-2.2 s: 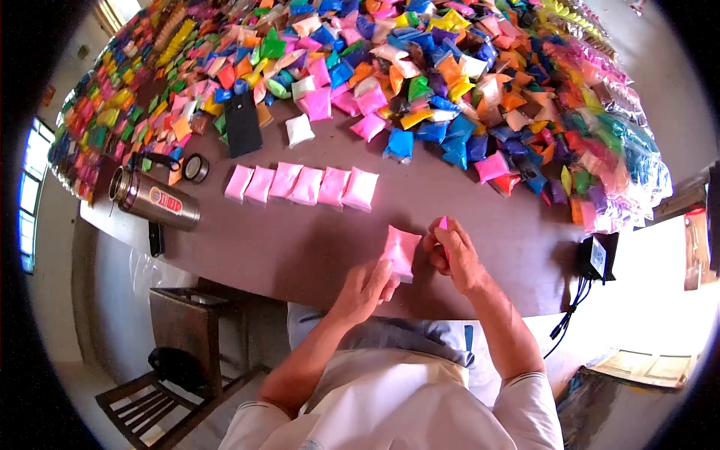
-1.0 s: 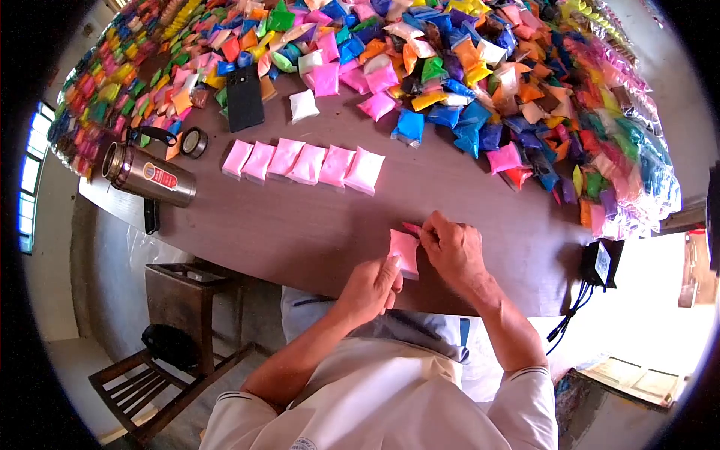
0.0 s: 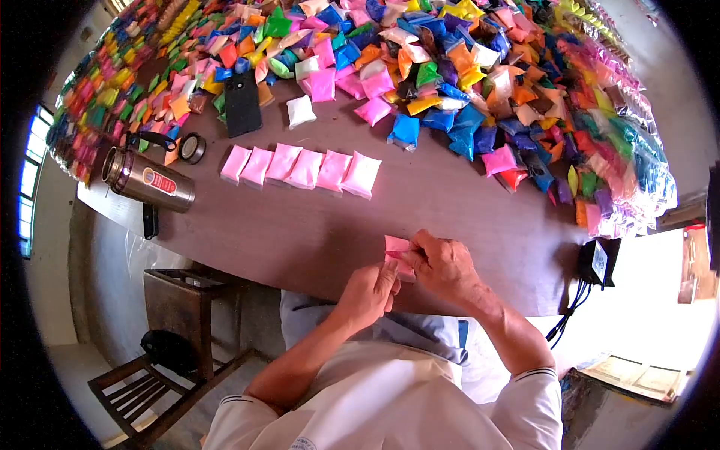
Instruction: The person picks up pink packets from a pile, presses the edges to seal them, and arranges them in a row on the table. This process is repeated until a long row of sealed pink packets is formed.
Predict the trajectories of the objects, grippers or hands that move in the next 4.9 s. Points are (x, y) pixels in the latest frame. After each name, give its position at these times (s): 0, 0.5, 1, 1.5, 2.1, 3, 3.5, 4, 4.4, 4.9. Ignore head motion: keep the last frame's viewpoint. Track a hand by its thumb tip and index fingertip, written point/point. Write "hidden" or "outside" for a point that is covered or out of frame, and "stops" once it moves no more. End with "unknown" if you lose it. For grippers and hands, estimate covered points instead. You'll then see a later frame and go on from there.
pink packet: (398, 254) (399, 256) (398, 257) (402, 248) (398, 256) (400, 257) (379, 272) (371, 290) stops
small pink plastic scraper: (397, 254) (405, 252) (420, 225) (419, 218) (429, 232) (418, 228) (382, 281) (381, 288) (386, 281) (373, 291)
left hand: (396, 260)/(395, 289) (396, 262)/(394, 290) (395, 265)/(392, 292) (406, 283)/(396, 294) (394, 265)/(394, 287) (401, 261)/(400, 284) (375, 280)/(383, 303) (370, 300)/(373, 325) (370, 301)/(377, 324) (372, 302)/(382, 322)
right hand: (411, 252)/(420, 248) (421, 252)/(430, 252) (432, 228)/(438, 224) (416, 234)/(413, 228) (434, 237)/(436, 244) (428, 229)/(438, 232) (397, 283)/(396, 279) (392, 289)/(400, 288) (394, 283)/(407, 284) (383, 292)/(399, 288)

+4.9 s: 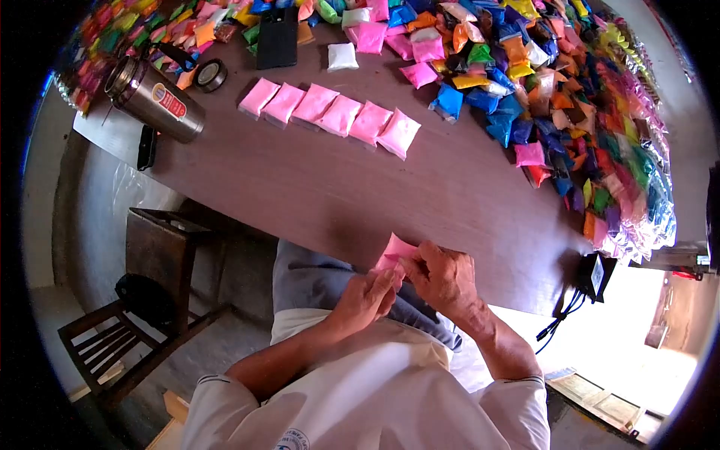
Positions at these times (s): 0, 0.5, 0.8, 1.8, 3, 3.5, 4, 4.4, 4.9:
pink packet: (394, 256) (394, 258) (395, 260) (395, 257) (424, 152) (424, 152) (424, 152) (424, 152) (424, 145)
pink packet: hidden hidden hidden hidden hidden hidden (485, 128) (425, 233) (425, 233)
small pink plastic scraper: (395, 258) (393, 261) (410, 218) (402, 242) (482, 88) (497, 62) (528, 132) (465, 229) (426, 152)
left hand: (392, 270)/(396, 293) (392, 274)/(393, 298) (391, 273)/(393, 296) (392, 271)/(393, 296) (395, 282)/(386, 286) (400, 280)/(390, 284) (398, 277)/(382, 289) (393, 276)/(378, 297) (394, 276)/(380, 287)
right hand: (405, 261)/(423, 259) (408, 260)/(423, 263) (425, 221)/(438, 228) (402, 255)/(415, 248) (480, 95)/(484, 96) (486, 66)/(494, 76) (518, 138)/(512, 151) (454, 234)/(458, 230) (423, 160)/(437, 131)

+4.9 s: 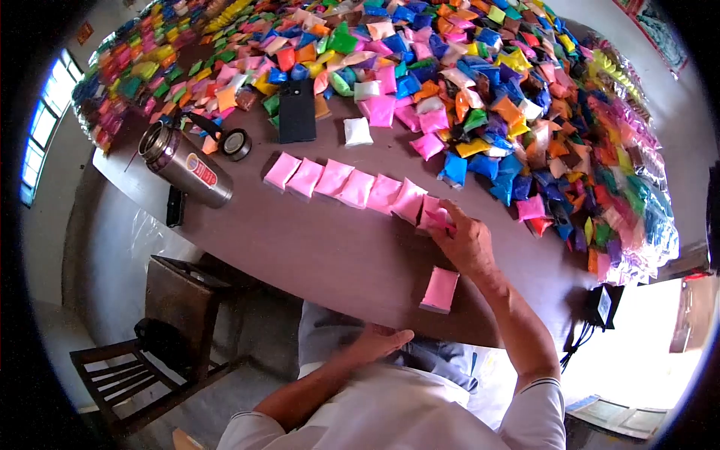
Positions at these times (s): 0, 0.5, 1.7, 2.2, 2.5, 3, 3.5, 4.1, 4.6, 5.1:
pink packet: (440, 289) (440, 289) (440, 289) (440, 289) (425, 309) (412, 323) (415, 329) (413, 324) (416, 320) (411, 328)
small pink plastic scraper: (436, 222) (390, 227) hidden (465, 247) (439, 296) (426, 304) (419, 301) (422, 300) (427, 294) (439, 303)
left hand: (412, 330)/(400, 341) (412, 334)/(407, 333) (412, 334)/(407, 334) (409, 336)/(396, 345) (405, 326)/(400, 348) (403, 328)/(404, 354) (409, 342)/(400, 359) (404, 336)/(397, 356) (406, 329)/(401, 356) (395, 321)/(405, 357)
right hand: (434, 229)/(445, 202) (398, 235)/(392, 214) (401, 221)/(404, 207) (467, 258)/(466, 253) (437, 300)/(443, 288) (417, 322)/(416, 308) (408, 322)/(406, 324) (416, 320)/(405, 319) (423, 315)/(410, 310) (416, 333)/(412, 328)

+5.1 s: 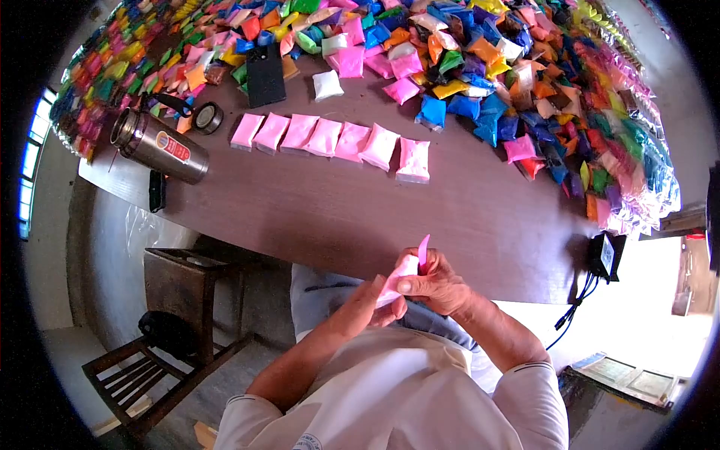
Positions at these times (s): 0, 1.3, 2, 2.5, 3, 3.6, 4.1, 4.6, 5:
pink packet: (397, 280) (409, 263) (410, 262) (407, 266) (403, 267) (397, 264) stops
small pink plastic scraper: (423, 250) (435, 246) (432, 242) (438, 240) (428, 248) (419, 250) (405, 274) (437, 229) (394, 255)
left hand: (377, 274)/(394, 314) (395, 277)/(394, 307) (392, 272)/(391, 304) (379, 269)/(397, 300) (409, 288)/(403, 313) (396, 272)/(395, 311) stops
right hand: (401, 285)/(396, 280) (404, 255)/(402, 258) (413, 265)/(393, 254) (412, 270)/(402, 259) (404, 264)/(400, 271) (430, 251)/(435, 254) (416, 274)/(426, 271) (445, 234)/(455, 237) (405, 251)/(423, 255)

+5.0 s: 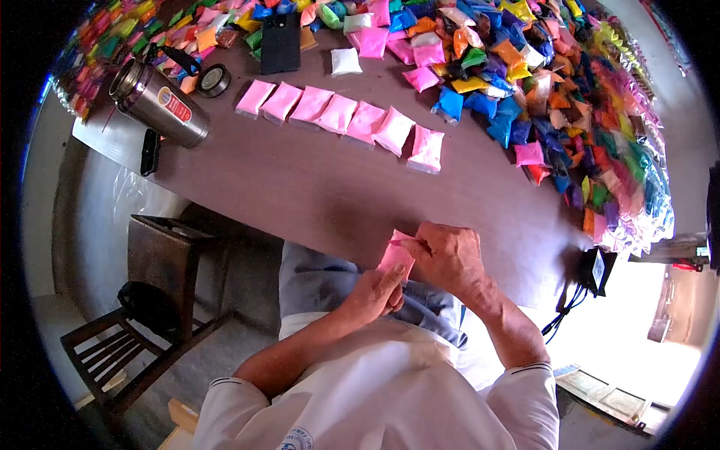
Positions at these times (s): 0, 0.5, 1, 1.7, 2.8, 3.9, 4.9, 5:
small pink plastic scraper: (399, 243) (388, 244) (393, 256) (411, 247) (410, 234) (434, 224) (406, 250) (409, 247)
left hand: (399, 263)/(386, 301) (398, 263)/(388, 302) (402, 265)/(388, 300) (400, 265)/(385, 302) (407, 280)/(398, 301) (398, 265)/(394, 304) stops
right hand: (411, 241)/(429, 246) (395, 247)/(411, 248) (408, 253)/(422, 253) (419, 248)/(434, 250) (407, 241)/(419, 236) (442, 236)/(444, 245) (420, 257)/(430, 258) (421, 252)/(431, 255)

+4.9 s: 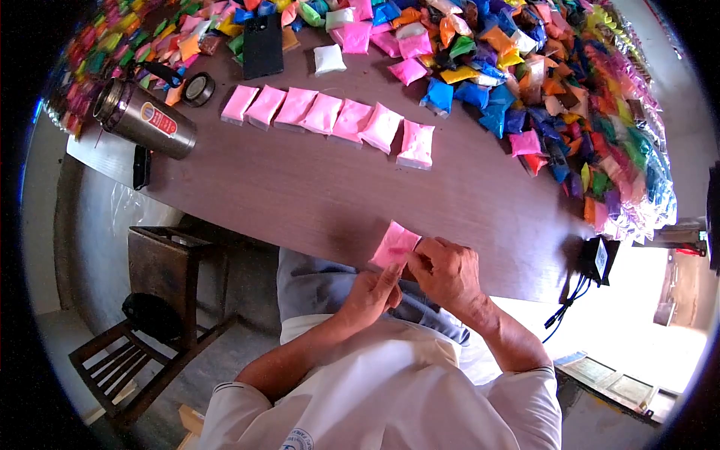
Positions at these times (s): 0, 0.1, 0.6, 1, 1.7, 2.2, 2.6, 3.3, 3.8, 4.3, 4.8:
small pink plastic scraper: (399, 251) (402, 247) (405, 240) (405, 252) (389, 254) (391, 250) (404, 207) (405, 237) (390, 243) (401, 239) (417, 231)
left hand: (395, 266)/(388, 304) (397, 266)/(388, 304) (400, 265)/(390, 304) (399, 266)/(389, 305) (397, 266)/(392, 300) (398, 269)/(392, 297) (398, 266)/(396, 292) (396, 266)/(399, 291) (398, 265)/(397, 293) (400, 271)/(395, 292) (387, 274)/(393, 310)
right hand: (414, 257)/(424, 257) (415, 252)/(425, 254) (417, 244)/(430, 246) (419, 251)/(419, 241) (405, 253)/(413, 250) (406, 243)/(419, 242) (417, 214)/(430, 215) (419, 236)/(431, 235) (401, 244)/(416, 243) (392, 246)/(407, 233) (424, 243)/(419, 235)

